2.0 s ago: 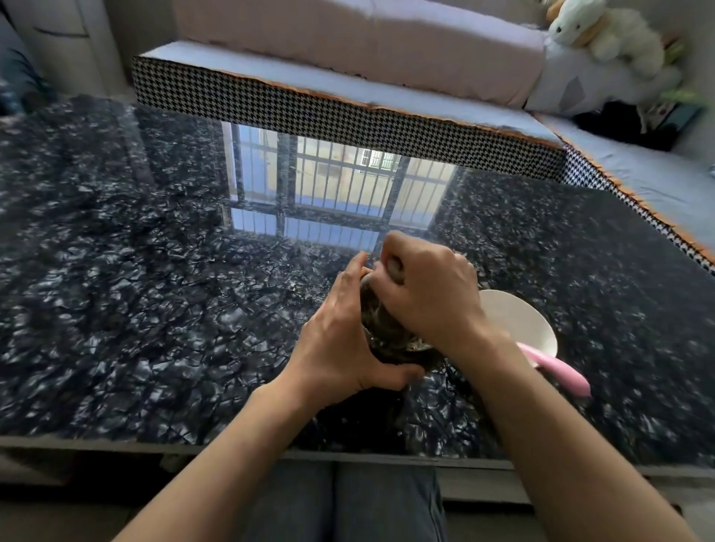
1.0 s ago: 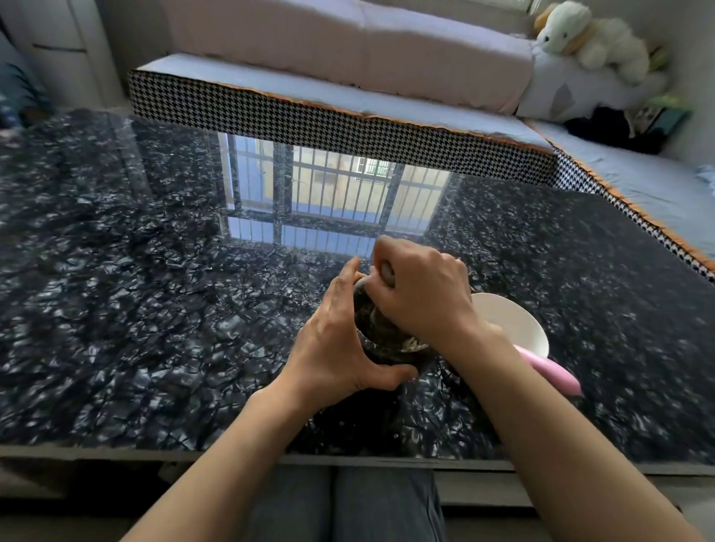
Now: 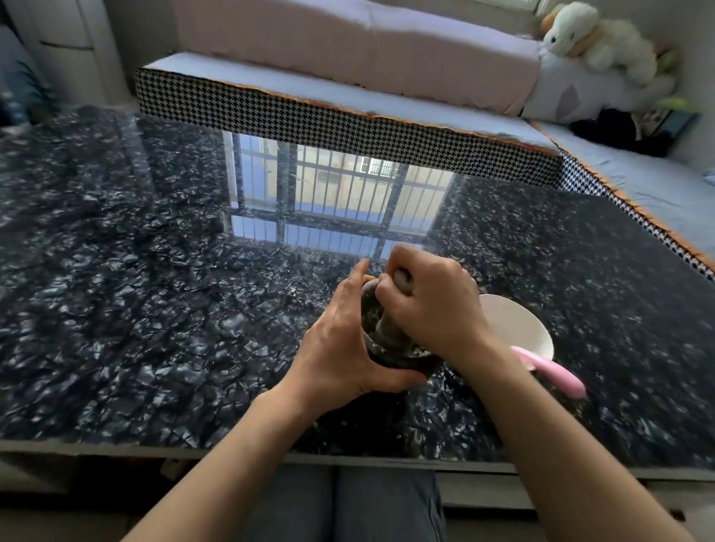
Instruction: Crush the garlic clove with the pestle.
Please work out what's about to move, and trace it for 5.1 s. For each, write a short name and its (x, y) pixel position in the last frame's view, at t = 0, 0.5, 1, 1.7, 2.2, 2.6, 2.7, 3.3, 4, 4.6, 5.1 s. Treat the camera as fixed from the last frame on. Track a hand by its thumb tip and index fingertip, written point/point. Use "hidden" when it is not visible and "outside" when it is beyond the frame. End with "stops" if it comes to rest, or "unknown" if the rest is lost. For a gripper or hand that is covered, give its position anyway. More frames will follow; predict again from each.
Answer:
gray stone pestle: (395, 312) (416, 289) (388, 299) (397, 311) (398, 308) (400, 300) (407, 298) (428, 283) (426, 280) (410, 293) (402, 319)
right hand: (373, 277)/(386, 282) (415, 237)/(422, 245) (391, 252)/(399, 262) (392, 263)/(402, 269) (373, 263)/(387, 268) (371, 249)/(389, 257) (375, 250)/(392, 257) (423, 233)/(430, 244) (424, 231)/(429, 241) (410, 238)/(418, 249) (389, 260)/(400, 270)

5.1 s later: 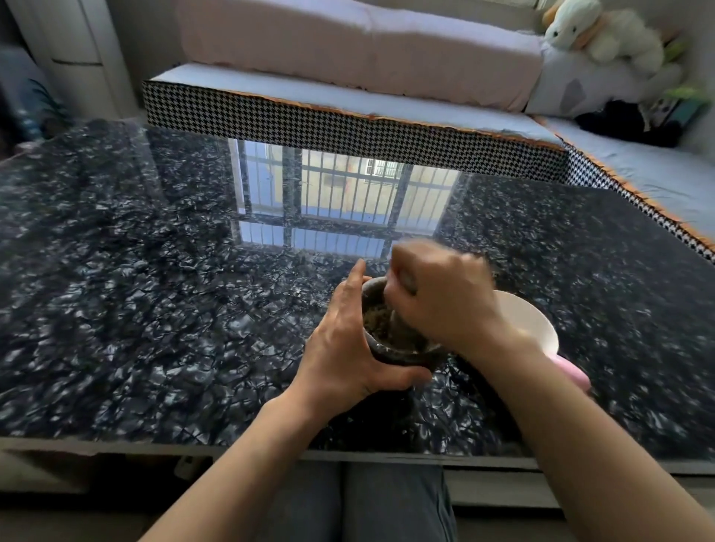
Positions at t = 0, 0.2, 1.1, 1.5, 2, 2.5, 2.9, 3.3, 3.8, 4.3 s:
gray stone pestle: (404, 314) (420, 279) (404, 357) (412, 341) (437, 290) (407, 305) (413, 292) (429, 269) (403, 308) (428, 282)
dark stone mortar: (404, 334) (404, 334) (400, 371) (397, 363) (409, 335) (410, 329) stops
left hand: (439, 379)/(362, 253) (439, 380)/(363, 252) (439, 426)/(362, 290) (437, 421)/(355, 289) (443, 386)/(363, 256) (435, 374)/(370, 248) (442, 372)/(370, 248) stops
right hand: (389, 256)/(401, 267) (411, 227)/(421, 237) (387, 312)/(399, 319) (417, 289)/(423, 301) (433, 243)/(439, 252) (394, 260)/(405, 266) (409, 242)/(419, 250) (426, 224)/(432, 234) (387, 268)/(401, 274) (420, 232)/(428, 241)

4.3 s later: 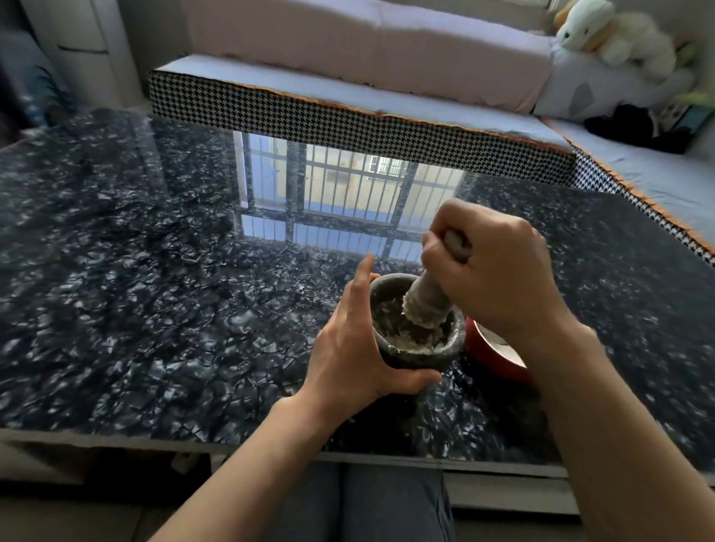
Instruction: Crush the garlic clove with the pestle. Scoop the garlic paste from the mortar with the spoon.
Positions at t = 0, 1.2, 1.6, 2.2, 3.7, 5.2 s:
gray stone pestle: (436, 284) (413, 333) (429, 298) (420, 312) (434, 314) (376, 285)
dark stone mortar: (414, 331) (405, 348) (416, 336) (403, 338) stops
metal spoon with pink handle: (574, 372) (574, 372) (574, 372) (574, 372) (557, 363) (484, 375)
left hand: (446, 379)/(376, 248) (447, 412)/(369, 272) (444, 386)/(377, 253) (428, 332)/(366, 231) (454, 323)/(453, 270) (355, 279)/(354, 261)
right hand: (429, 233)/(437, 242) (401, 286)/(410, 295) (419, 244)/(428, 254) (402, 259)/(410, 265) (531, 347)/(550, 335) (483, 382)/(474, 361)

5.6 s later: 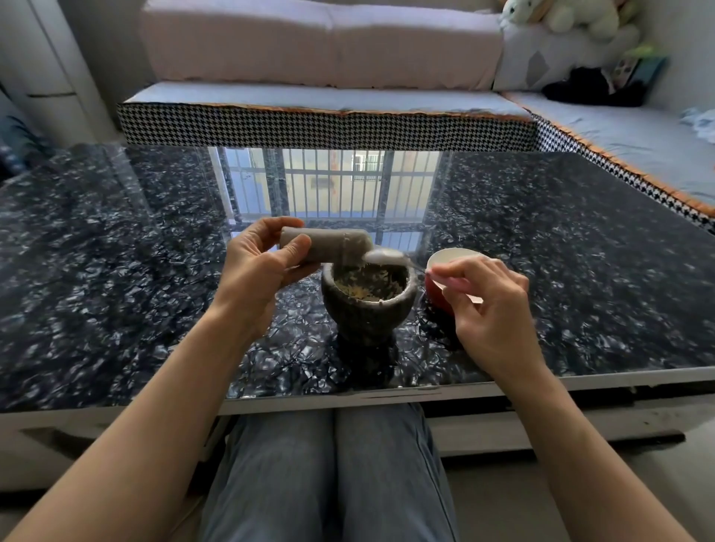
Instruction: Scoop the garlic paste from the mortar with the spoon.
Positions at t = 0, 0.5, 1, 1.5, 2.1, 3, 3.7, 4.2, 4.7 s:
metal spoon with pink handle: (423, 272) (418, 253) (414, 277) (419, 264) (413, 261) (410, 262) (416, 245) (421, 247) (424, 247)
left hand: (307, 240)/(304, 227) (311, 242)/(306, 226) (313, 240)/(308, 228) (305, 241)/(302, 230) (311, 238)/(313, 234) stops
right hand: (438, 291)/(427, 271) (440, 277)/(426, 257) (437, 291)/(418, 277) (436, 288)/(422, 265) (435, 284)/(420, 264) (435, 280)/(419, 263) (434, 265)/(423, 244) stops

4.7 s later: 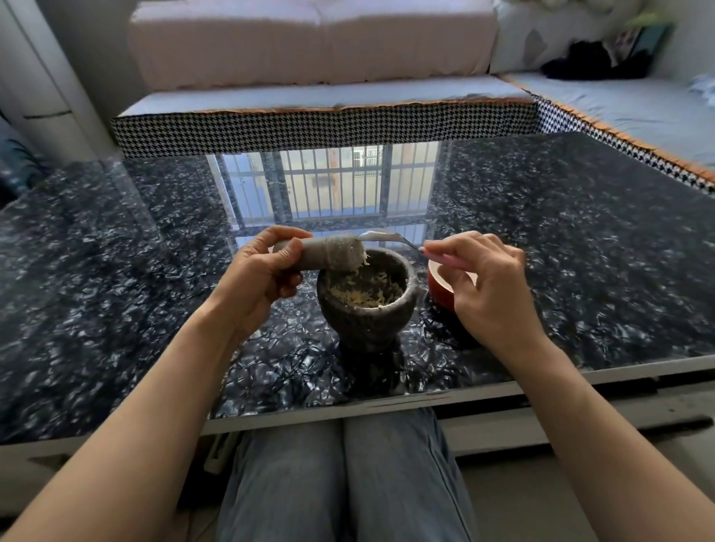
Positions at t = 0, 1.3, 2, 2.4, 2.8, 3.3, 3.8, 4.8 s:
metal spoon with pink handle: (420, 249) (418, 265) (420, 254) (407, 282) (421, 284) (415, 246) (419, 253) (413, 266)
left hand: (302, 245)/(309, 242) (304, 248)/(307, 242) (307, 249)/(309, 241) (309, 249)/(309, 242) (299, 229)/(305, 243) (293, 219)/(299, 240) (295, 219)/(300, 241) (298, 225)/(303, 246)
right hand: (435, 269)/(424, 249) (438, 274)/(420, 261) (444, 263)/(426, 252) (427, 287)/(412, 280) (455, 295)/(425, 286) (430, 268)/(415, 247) (438, 278)/(419, 253) (438, 281)/(419, 264)

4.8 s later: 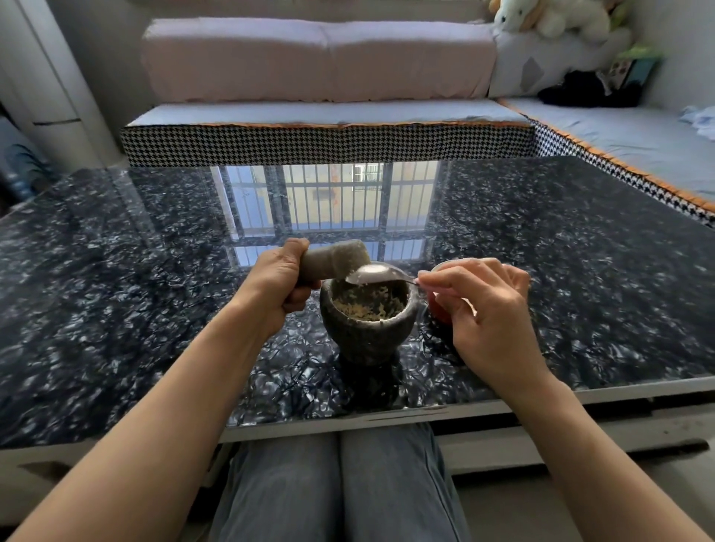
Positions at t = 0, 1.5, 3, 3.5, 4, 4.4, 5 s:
gray stone pestle: (326, 262) (317, 273) (326, 264) (333, 254) (321, 253) (315, 253) (325, 253)
metal spoon with pink handle: (414, 282) (416, 272) (416, 299) (421, 286) (426, 294) (422, 274) (429, 291)
left hand: (303, 238)/(308, 259) (302, 254)/(304, 262) (305, 245)/(313, 254) (308, 222)/(310, 241) (292, 228)/(300, 244) (286, 221)/(289, 240) (300, 217)/(303, 238)
right hand: (438, 297)/(421, 280) (428, 293)/(418, 270) (441, 314)/(421, 297) (437, 298)/(423, 280) (441, 307)/(429, 292) (431, 284)/(425, 272) (456, 313)/(433, 291)

